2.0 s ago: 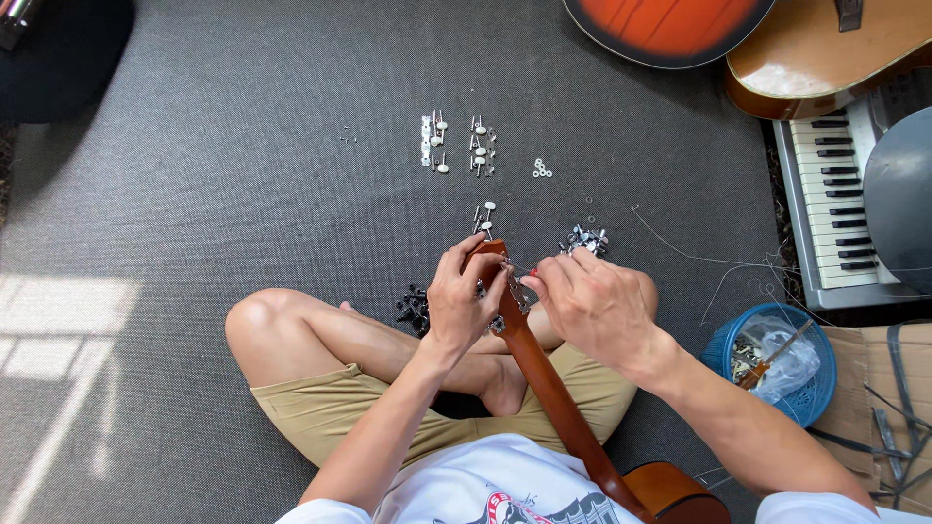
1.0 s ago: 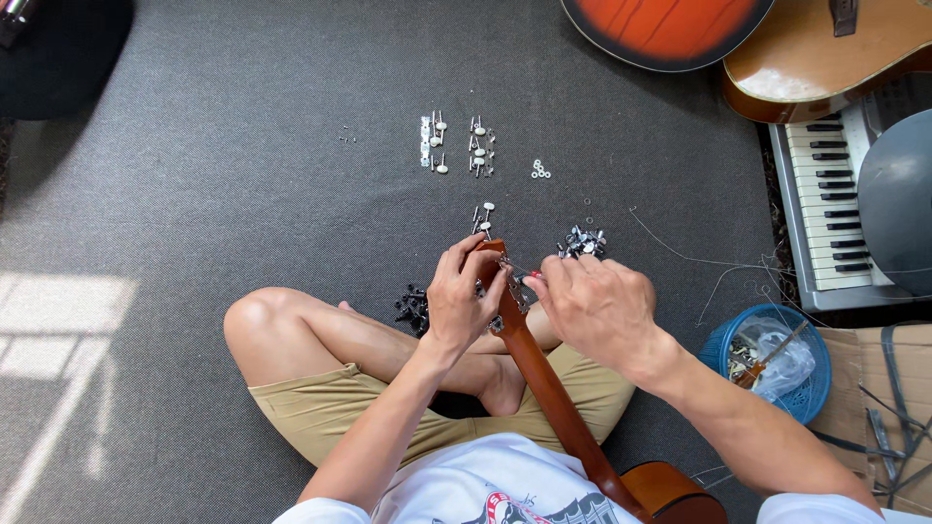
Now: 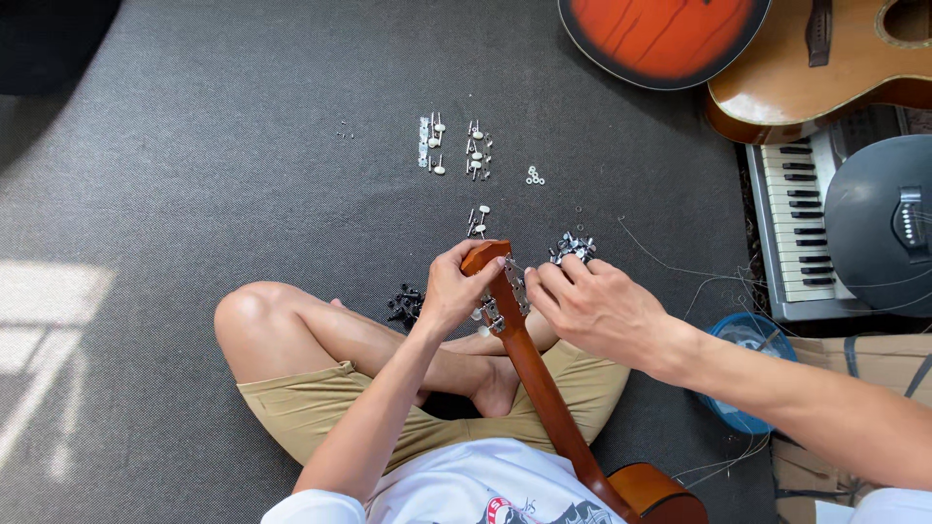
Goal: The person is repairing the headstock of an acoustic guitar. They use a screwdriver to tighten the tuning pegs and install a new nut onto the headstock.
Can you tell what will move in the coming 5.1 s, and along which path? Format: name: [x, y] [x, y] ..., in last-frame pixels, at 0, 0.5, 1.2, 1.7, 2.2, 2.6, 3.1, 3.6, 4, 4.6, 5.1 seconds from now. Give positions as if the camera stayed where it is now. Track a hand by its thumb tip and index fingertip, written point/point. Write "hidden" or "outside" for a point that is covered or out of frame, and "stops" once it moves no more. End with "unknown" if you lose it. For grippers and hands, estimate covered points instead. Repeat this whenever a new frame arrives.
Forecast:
small red and black screwdriver: [524, 269] [528, 268] [537, 271] [525, 272] [541, 270] [518, 269] [522, 265] [535, 272] [560, 310] [606, 283] [618, 275]
left hand: [504, 262]/[497, 245] [500, 260]/[493, 246] [500, 262]/[492, 247] [501, 265]/[493, 250] [502, 263]/[503, 242] [503, 266]/[502, 245] [506, 265]/[504, 244] [506, 264]/[505, 245] [506, 256]/[501, 240] [474, 222]/[470, 220] [475, 216]/[477, 212]
right hand: [553, 300]/[544, 283] [545, 281]/[548, 275] [562, 288]/[564, 278] [553, 298]/[546, 284] [545, 278]/[545, 264] [554, 288]/[543, 280] [558, 290]/[545, 276] [549, 280]/[549, 278] [542, 315]/[531, 298] [606, 289]/[602, 284] [622, 276]/[617, 276]

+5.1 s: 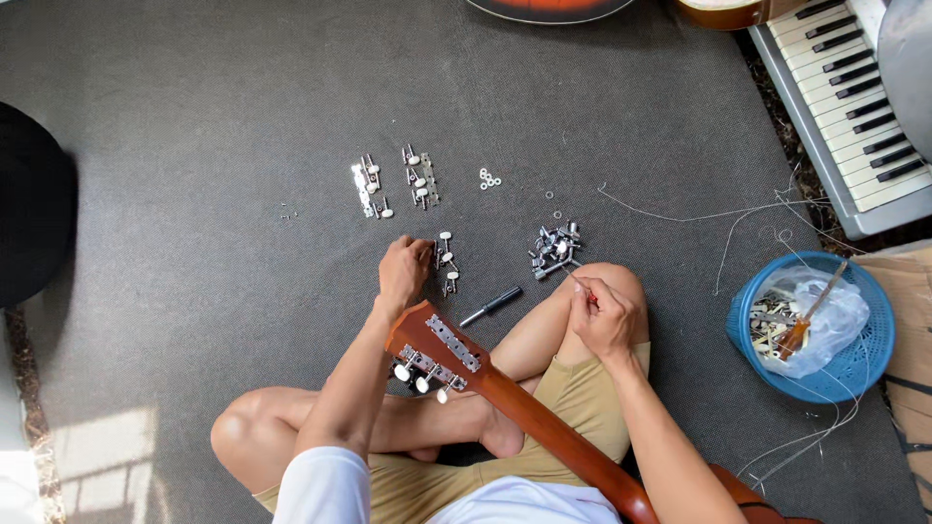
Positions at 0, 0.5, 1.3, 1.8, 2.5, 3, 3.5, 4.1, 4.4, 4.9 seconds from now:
brown acoustic guitar: [568, 444] [568, 444] [568, 444] [568, 444] [568, 444] [568, 444] [568, 444] [568, 444] [568, 444] [583, 472]
small red and black screwdriver: [577, 284] [582, 282] [440, 489] [403, 445] [406, 437] hidden hidden hidden hidden [498, 394]
tiny metal screw: hidden hidden [422, 427] [405, 417] [405, 419] [426, 410] hidden hidden hidden hidden
left hand: [428, 253]/[430, 246] [413, 254]/[410, 254] [418, 435]/[428, 438] [396, 415]/[409, 408] [394, 422]/[410, 417] [423, 422]/[437, 421] [440, 418]/[453, 412] [444, 420]/[454, 406] [441, 404]/[365, 377] [469, 376]/[428, 357]
right hand: [581, 284]/[576, 286] [582, 284]/[577, 286] [417, 459]/[409, 445] [436, 466]/[404, 440] [442, 466]/[409, 436] [467, 463]/[424, 421] [487, 456]/[449, 411] [489, 450]/[452, 406] [508, 424]/[476, 388] [521, 408]/[491, 377]

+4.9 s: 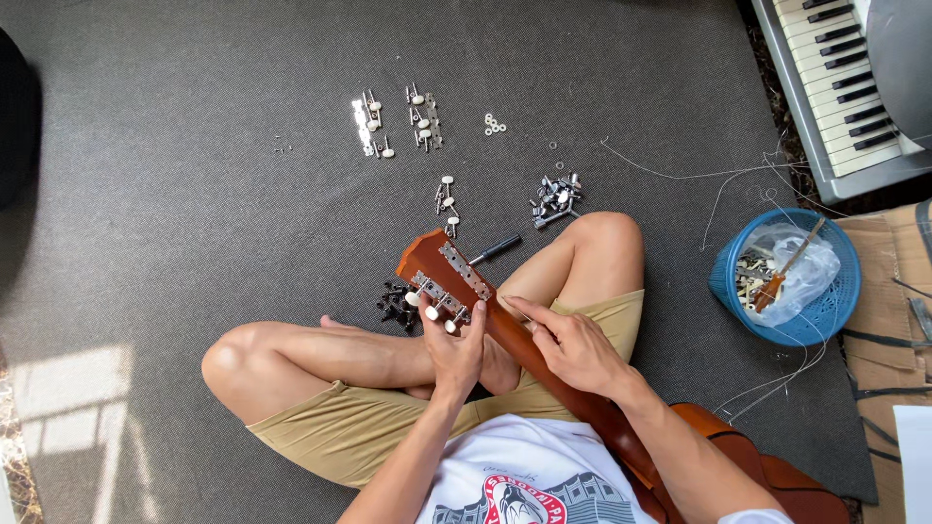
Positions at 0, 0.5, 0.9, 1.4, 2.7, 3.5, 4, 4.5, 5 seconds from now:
brown acoustic guitar: [582, 405] [578, 401] [574, 402] [547, 405] [510, 436] [599, 522] stops
small red and black screwdriver: [517, 317] [513, 315] [512, 316] [502, 314] hidden [524, 320] [520, 364] [525, 375] [495, 362]
tiny metal screw: hidden [489, 295] [488, 294] [485, 298] hidden hidden [474, 354] [474, 339] [476, 333]
left hand: [484, 305]/[442, 288] [483, 304]/[450, 289] [483, 306]/[450, 292] [486, 304]/[451, 289] [484, 305]/[451, 295] [419, 343]/[416, 332] [480, 355]/[483, 343] [474, 342]/[487, 330] [473, 338]/[486, 323]
right hand: [540, 330]/[510, 302] [529, 326]/[500, 302] [527, 324]/[499, 300] [521, 324]/[495, 303] [502, 328]/[499, 311] [531, 325]/[518, 322] [521, 366]/[493, 363] stops

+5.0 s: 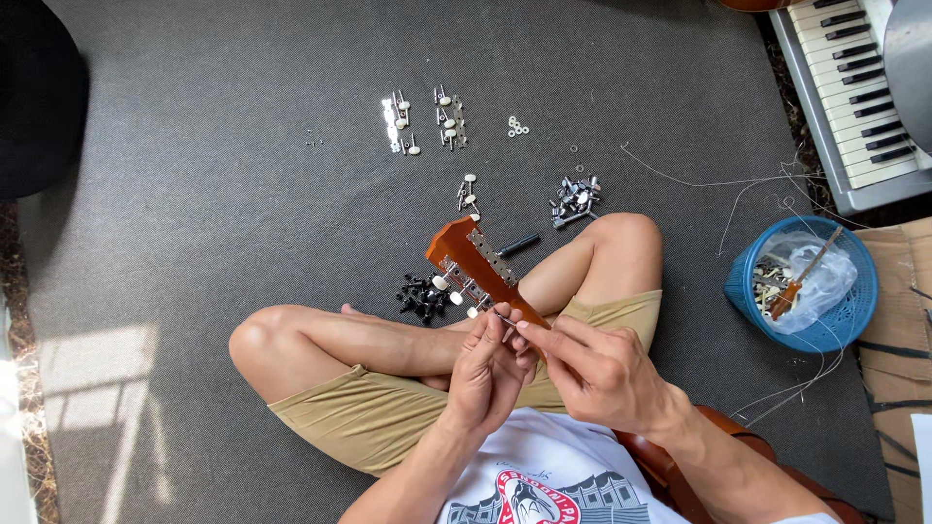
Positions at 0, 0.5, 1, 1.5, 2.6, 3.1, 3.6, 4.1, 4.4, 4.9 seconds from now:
brown acoustic guitar: [641, 448] [641, 448] [641, 448] [562, 387] [517, 401] [527, 407] [532, 409] [535, 401] [561, 399] [588, 397]
small red and black screwdriver: [521, 332] [531, 322] [538, 315] [535, 302] [522, 292] [525, 293] [520, 290] [556, 294] [519, 295] [512, 286]
tiny metal screw: [498, 313] [502, 302] [506, 293] [509, 284] hidden hidden hidden hidden [512, 293] [505, 314]
left hand: [495, 318]/[509, 304] [501, 317]/[512, 303] [514, 327]/[520, 317] [507, 299]/[467, 276] [505, 289]/[476, 277] stops
right hand: [548, 342]/[514, 334] [539, 348]/[507, 307] [547, 321]/[520, 297] [539, 310]/[515, 292] [532, 300]/[524, 296] [543, 307]/[543, 305] [541, 310]/[545, 311] [548, 299]/[539, 285] [521, 289]/[514, 290] [512, 290]/[513, 284]

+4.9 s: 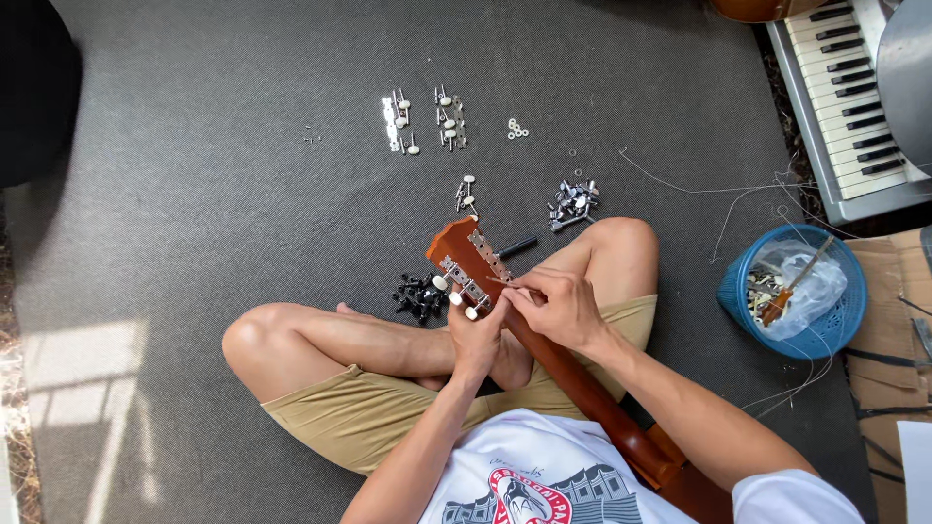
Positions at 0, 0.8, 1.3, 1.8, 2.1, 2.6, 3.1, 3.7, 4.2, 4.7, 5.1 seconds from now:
brown acoustic guitar: [590, 399] [557, 320] [557, 320] [557, 320] [557, 320] [557, 320] [557, 320] [557, 320] [652, 375] [646, 363] [636, 359]
small red and black screwdriver: [513, 287] [516, 355] [526, 362] [508, 342] [503, 338] [501, 332] [524, 328] [547, 324] [559, 320] stops
tiny metal screw: [506, 315] [495, 351] [500, 346] [479, 328] [481, 325] [483, 324] [491, 323] [511, 301] [527, 284] stops
left hand: [511, 292]/[476, 273] [491, 353]/[503, 364] [497, 344]/[503, 351] [470, 331]/[479, 334] [475, 329]/[479, 337] [475, 325]/[478, 323] [488, 327]/[494, 326] [473, 322]/[450, 320] [521, 280]/[476, 268] stops
right hand: [512, 291]/[513, 286] [501, 356]/[504, 357] [513, 347]/[518, 348] [527, 362]/[501, 331] [526, 363]/[502, 334] [532, 352]/[507, 324] [528, 357]/[506, 317] [554, 333]/[527, 307] [554, 314]/[534, 289] [547, 309]/[526, 285] [545, 307]/[524, 283]

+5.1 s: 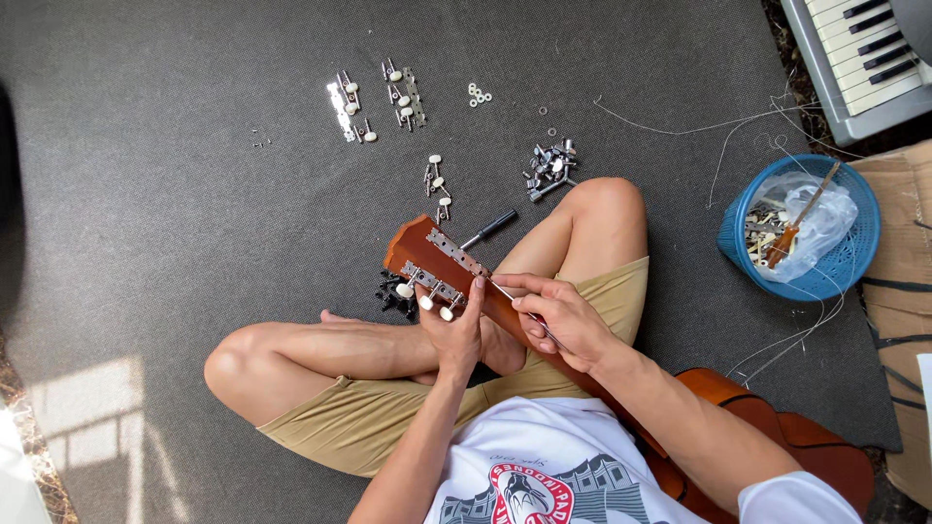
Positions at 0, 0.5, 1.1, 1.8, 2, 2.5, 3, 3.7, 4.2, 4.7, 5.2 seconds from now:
brown acoustic guitar: [591, 386] [563, 383] [538, 395] [524, 411] [525, 412] [526, 415] [529, 422] [532, 419] [530, 416] [526, 415] [520, 421]
small red and black screwdriver: [529, 314] [523, 307] [528, 304] [527, 297] [511, 295] [494, 294] stops
tiny metal screw: [489, 279] [484, 277] [484, 280] [483, 281] [479, 282] [471, 286] [464, 285] stops
right hand: [516, 304]/[493, 279] [512, 301]/[491, 280] [513, 298]/[507, 290] [530, 308]/[503, 295] [521, 306]/[511, 298] [524, 308]/[509, 308] [504, 315]/[495, 306] [512, 310]/[498, 308] [510, 310]/[512, 306] stops

